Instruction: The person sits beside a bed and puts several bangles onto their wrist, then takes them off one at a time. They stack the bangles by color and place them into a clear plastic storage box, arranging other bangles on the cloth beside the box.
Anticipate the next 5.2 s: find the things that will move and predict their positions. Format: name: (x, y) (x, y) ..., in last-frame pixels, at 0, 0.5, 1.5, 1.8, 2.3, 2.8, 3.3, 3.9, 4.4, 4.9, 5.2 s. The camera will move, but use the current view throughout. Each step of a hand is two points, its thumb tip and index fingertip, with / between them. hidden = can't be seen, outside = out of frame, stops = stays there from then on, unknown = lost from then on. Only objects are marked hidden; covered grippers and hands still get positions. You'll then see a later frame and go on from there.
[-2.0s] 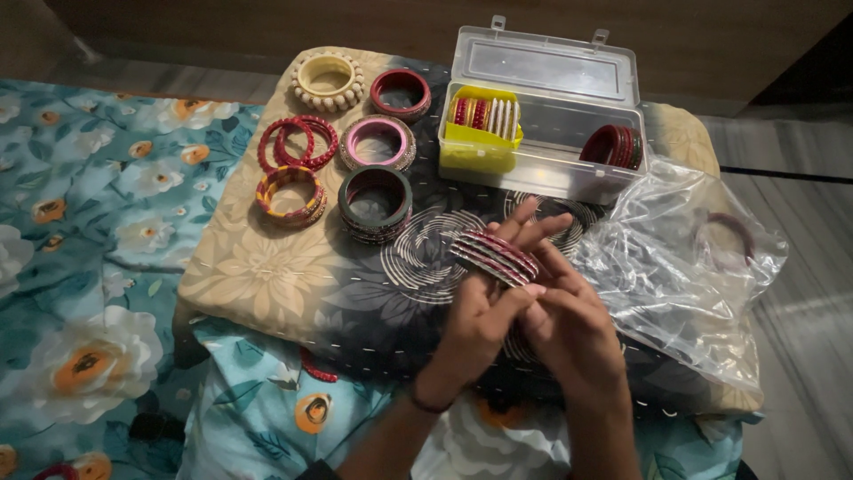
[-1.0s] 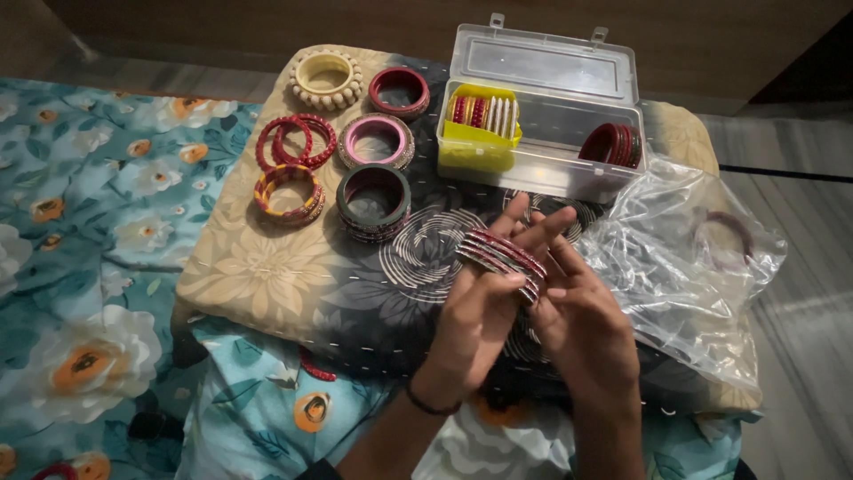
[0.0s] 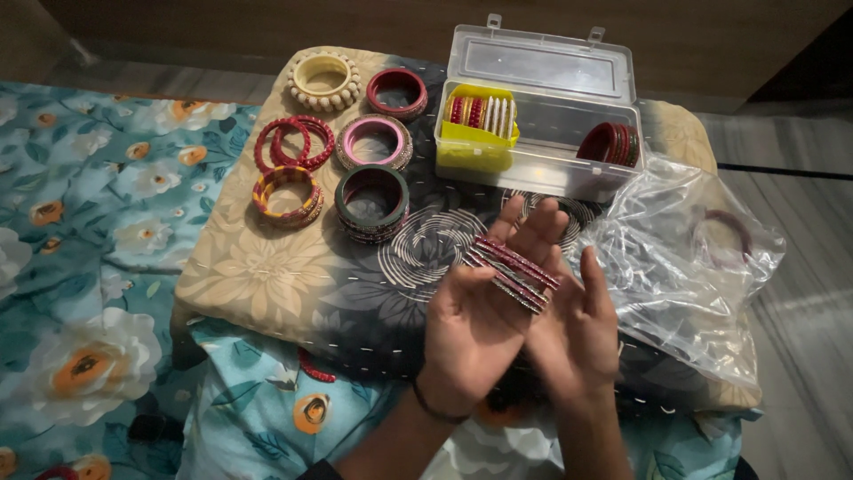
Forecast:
stack of red, green and silver bangles: (512, 272) (517, 278) (473, 258) (508, 277) (519, 267) (516, 256) (504, 249) (523, 264) (525, 264) (517, 257) (520, 255)
left hand: (487, 271)/(523, 198) (538, 316)/(556, 216) (428, 219)/(483, 200) (456, 222)/(535, 225) (448, 215)/(532, 218) (483, 242)/(535, 209) (521, 312)/(527, 272) (575, 331)/(571, 264) (581, 325)/(570, 264) (434, 224)/(528, 202) (429, 223)/(534, 204)
right hand: (593, 251)/(532, 228) (617, 256)/(543, 221) (553, 271)/(558, 234) (579, 268)/(592, 233) (567, 273)/(570, 242) (599, 250)/(596, 212) (594, 242)/(559, 207) (581, 259)/(553, 240) (573, 267)/(548, 241) (577, 260)/(523, 240) (582, 253)/(528, 233)

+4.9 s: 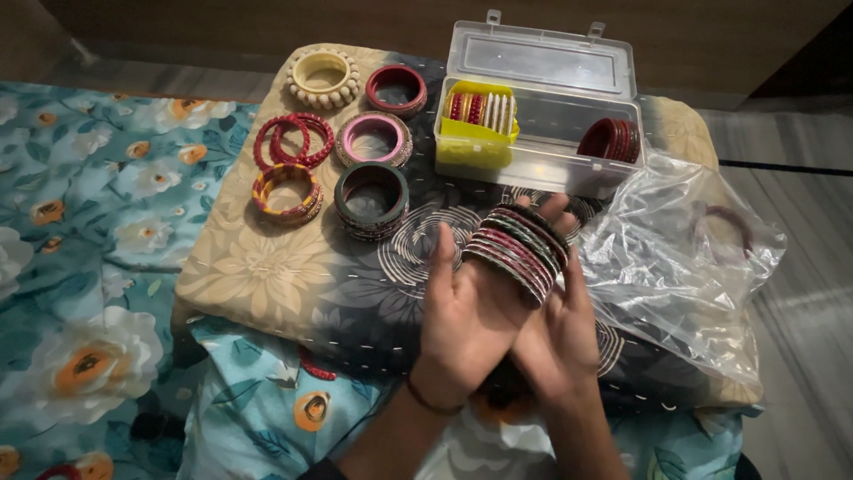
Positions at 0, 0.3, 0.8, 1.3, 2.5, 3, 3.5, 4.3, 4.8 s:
stack of red, green and silver bangles: (517, 253) (519, 251) (524, 261) (516, 249) (512, 253) (514, 262) (531, 270) (533, 265) (525, 268)
left hand: (433, 220)/(527, 198) (428, 219)/(533, 200) (419, 218)/(548, 205) (429, 214)/(534, 199) (469, 225)/(530, 214) (481, 233)/(522, 236) (517, 250)/(501, 275) (556, 301)/(518, 192) (517, 272)/(479, 188)
right hand: (577, 256)/(523, 236) (582, 249)/(528, 230) (588, 259)/(537, 235) (581, 253)/(532, 225) (531, 272)/(562, 216) (502, 307)/(549, 214) (510, 294)/(558, 211) (575, 254)/(557, 211) (586, 288)/(581, 226)

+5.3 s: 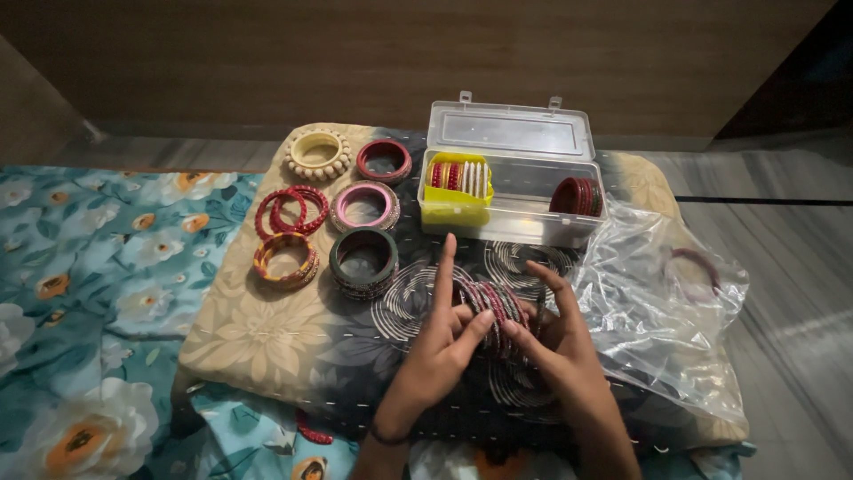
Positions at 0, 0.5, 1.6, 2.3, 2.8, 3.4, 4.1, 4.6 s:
stack of red, green and silver bangles: (494, 316) (492, 305) (501, 320) (507, 336) (526, 347) stops
left hand: (487, 316)/(444, 240) (495, 319)/(434, 236) (526, 363)/(478, 245) (471, 323)/(463, 248) (417, 297)/(493, 266) (398, 286)/(490, 262) (393, 294)/(486, 265) (399, 312)/(484, 260)
right hand: (509, 330)/(527, 269) (519, 316)/(530, 266) (558, 306)/(523, 277) (529, 374)/(556, 265) (523, 396)/(523, 284) (530, 399)/(524, 275) stops

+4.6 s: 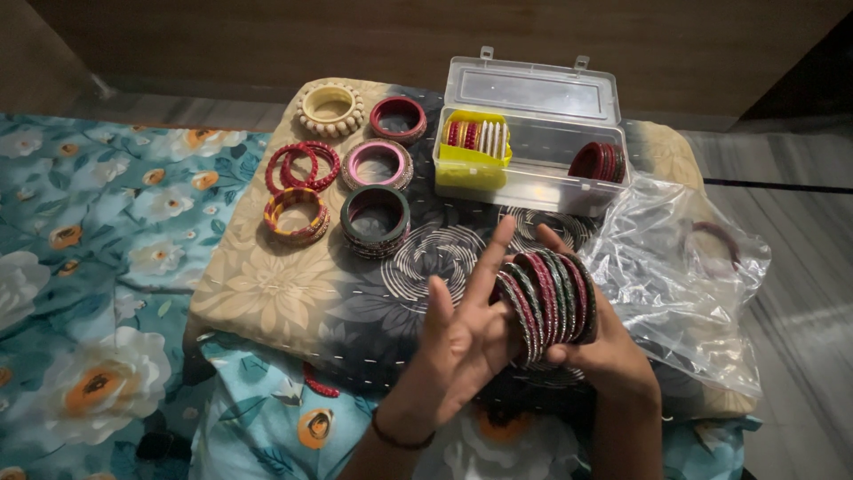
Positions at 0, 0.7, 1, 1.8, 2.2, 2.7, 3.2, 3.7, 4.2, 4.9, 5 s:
stack of red, green and silver bangles: (545, 304) (540, 299) (545, 301) (536, 291) (530, 284) (547, 296) (525, 287) (528, 289) (525, 287) (535, 305) (541, 311)
left hand: (420, 266)/(507, 220) (403, 246)/(500, 221) (409, 247)/(503, 224) (409, 254)/(496, 215) (409, 277)/(484, 218) (411, 259)/(507, 219) (395, 254)/(476, 213) (400, 257)/(480, 220) (402, 251)/(481, 212) (466, 254)/(525, 228) (480, 264)/(529, 233)
right hand: (544, 357)/(546, 235) (622, 295)/(560, 221) (641, 253)/(571, 216) (639, 251)/(574, 219) (641, 248)/(572, 221) (582, 257)/(506, 239) (604, 268)/(536, 240) (632, 269)/(548, 239) (618, 265)/(549, 238) (566, 333)/(552, 231) (535, 354)/(534, 241)

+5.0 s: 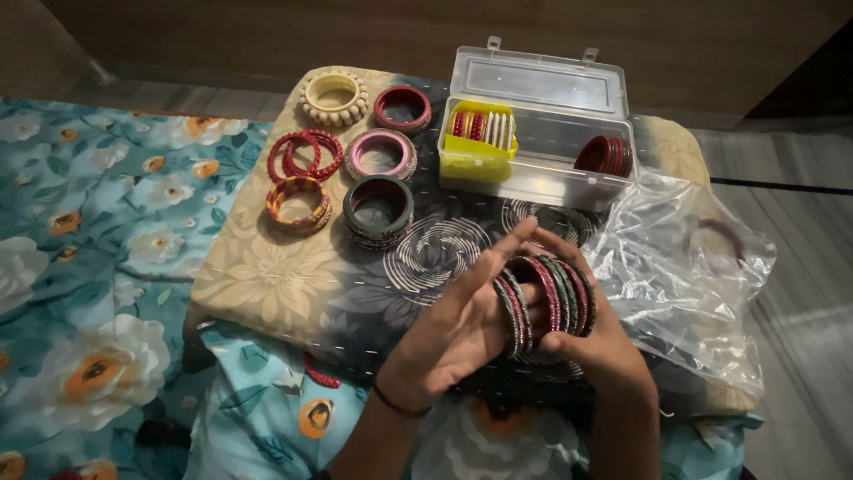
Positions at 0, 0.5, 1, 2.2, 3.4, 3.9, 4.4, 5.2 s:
stack of red, green and silver bangles: (544, 303) (539, 313) (524, 307) (532, 298) (516, 292) (513, 299) (517, 310) (524, 289)
left hand: (484, 253)/(533, 224) (504, 272)/(546, 225) (500, 260)/(513, 211) (549, 361)/(552, 235) (541, 343)/(533, 227) (531, 348)/(491, 205) (506, 345)/(501, 211) (537, 351)/(495, 197)
right hand: (538, 345)/(538, 232) (528, 370)/(526, 265) (499, 354)/(518, 261) (512, 355)/(546, 251) (507, 360)/(548, 233) (487, 355)/(515, 270) (489, 353)/(524, 283) (495, 368)/(568, 244)

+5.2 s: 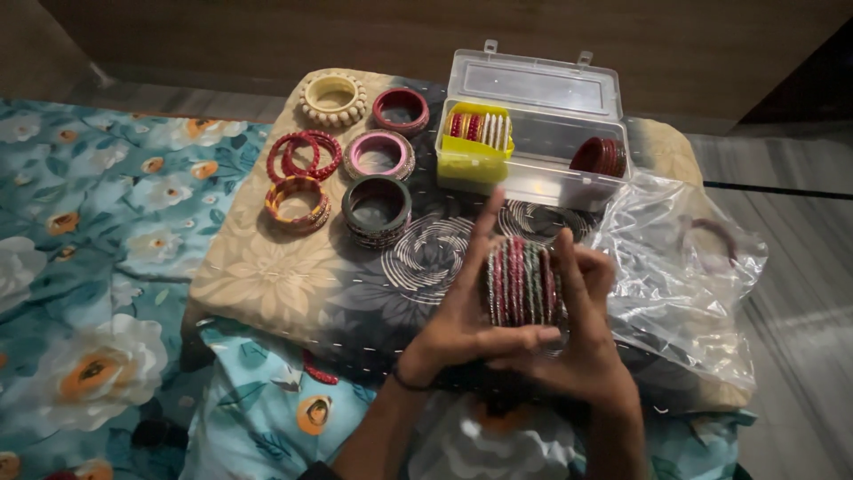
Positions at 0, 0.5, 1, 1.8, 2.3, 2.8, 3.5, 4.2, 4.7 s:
stack of red, green and silver bangles: (522, 284) (531, 280) (534, 290) (533, 304) (529, 304) (484, 282) (325, 271) (296, 270) (210, 255)
left hand: (535, 344)/(494, 194) (540, 339)/(498, 201) (547, 352)/(528, 221) (545, 368)/(540, 242) (541, 364)/(537, 238) (503, 334)/(494, 212) (349, 313)/(308, 220) (323, 301)/(283, 229) (265, 248)/(206, 209)
right hand: (494, 362)/(566, 240) (510, 320)/(557, 217) (510, 321)/(543, 226) (525, 307)/(553, 233) (539, 297)/(553, 237) (486, 318)/(522, 233) (345, 300)/(362, 215) (318, 281)/(329, 219) (332, 286)/(335, 226)

